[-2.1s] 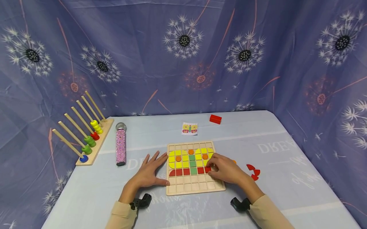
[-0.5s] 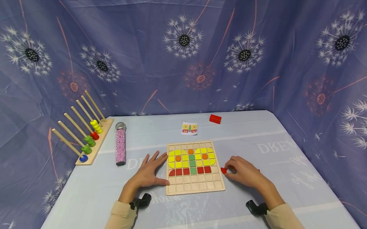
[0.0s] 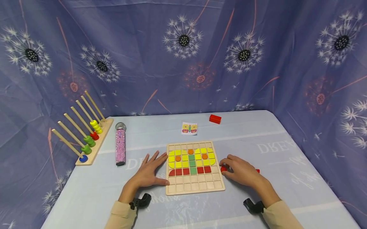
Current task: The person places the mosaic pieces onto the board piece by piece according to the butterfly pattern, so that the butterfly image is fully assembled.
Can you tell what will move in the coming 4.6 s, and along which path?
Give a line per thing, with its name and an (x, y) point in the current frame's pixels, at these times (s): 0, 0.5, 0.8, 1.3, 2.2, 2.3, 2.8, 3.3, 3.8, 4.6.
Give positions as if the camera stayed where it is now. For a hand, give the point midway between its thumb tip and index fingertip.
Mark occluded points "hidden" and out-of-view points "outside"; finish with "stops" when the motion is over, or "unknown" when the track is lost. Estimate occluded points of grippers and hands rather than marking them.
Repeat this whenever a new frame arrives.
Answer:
red quarter-circle tile: (224, 169) (226, 172) (226, 172) (218, 168) (215, 167) (215, 166) stops
right hand: (223, 173) (226, 176) (227, 175) (218, 173) (215, 170) (217, 169) (247, 168) (249, 169) (247, 169) (245, 168)

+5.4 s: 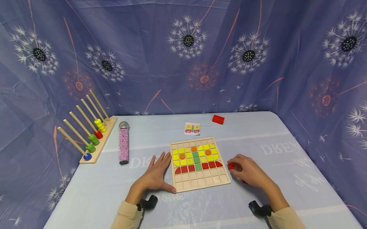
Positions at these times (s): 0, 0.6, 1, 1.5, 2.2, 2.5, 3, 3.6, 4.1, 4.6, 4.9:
red quarter-circle tile: (231, 167) (200, 170) (185, 176) (179, 177) stops
orange round tile: (236, 163) (236, 163) (236, 163) (236, 163) (236, 163) (236, 162) (237, 162) (224, 161) (200, 168) (185, 176) (185, 176)
right hand: (230, 170) (199, 174) (183, 180) (176, 181) (191, 173) (216, 163) (237, 163) (224, 163) (198, 171) (184, 179) (184, 179)

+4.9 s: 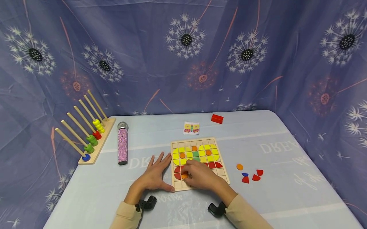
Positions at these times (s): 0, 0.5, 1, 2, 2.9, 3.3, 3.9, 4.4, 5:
red quarter-circle tile: (245, 180) (245, 180) (245, 180) (243, 180) (235, 178) (236, 177) (233, 173) (205, 173) (191, 174)
right hand: (183, 179) (187, 175) (213, 167) (243, 183) (236, 183) (237, 181) (233, 177) (205, 178) (192, 177)

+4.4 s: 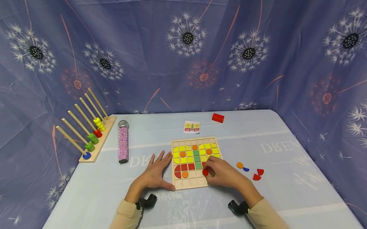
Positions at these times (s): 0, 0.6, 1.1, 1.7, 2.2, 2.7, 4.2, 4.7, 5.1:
red quarter-circle tile: (205, 172) (192, 173) stops
blue semicircle tile: (246, 169) (246, 169) (246, 169) (246, 169) (246, 169) (241, 168) (199, 171) stops
right hand: (206, 177) (192, 176) (197, 171) (237, 160) (248, 171) (242, 172) (207, 173) (240, 175) (255, 179)

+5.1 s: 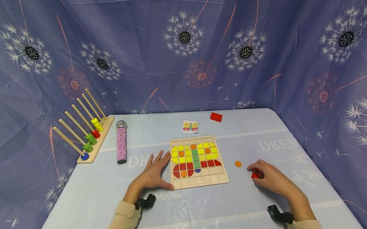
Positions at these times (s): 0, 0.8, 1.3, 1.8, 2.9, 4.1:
red quarter-circle tile: (255, 176) (240, 171) (221, 168) (210, 170) (205, 170) (205, 171)
right hand: (253, 177) (242, 175) (223, 172) (212, 173) (207, 173) (239, 166)

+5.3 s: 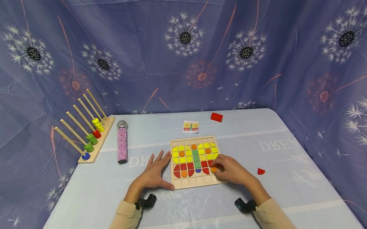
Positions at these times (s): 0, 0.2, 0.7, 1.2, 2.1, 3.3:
red quarter-circle tile: (261, 171) (261, 171) (261, 171) (260, 171) (258, 171) (224, 169)
right hand: (214, 172) (213, 173) (214, 173) (234, 169) (259, 173) (225, 172)

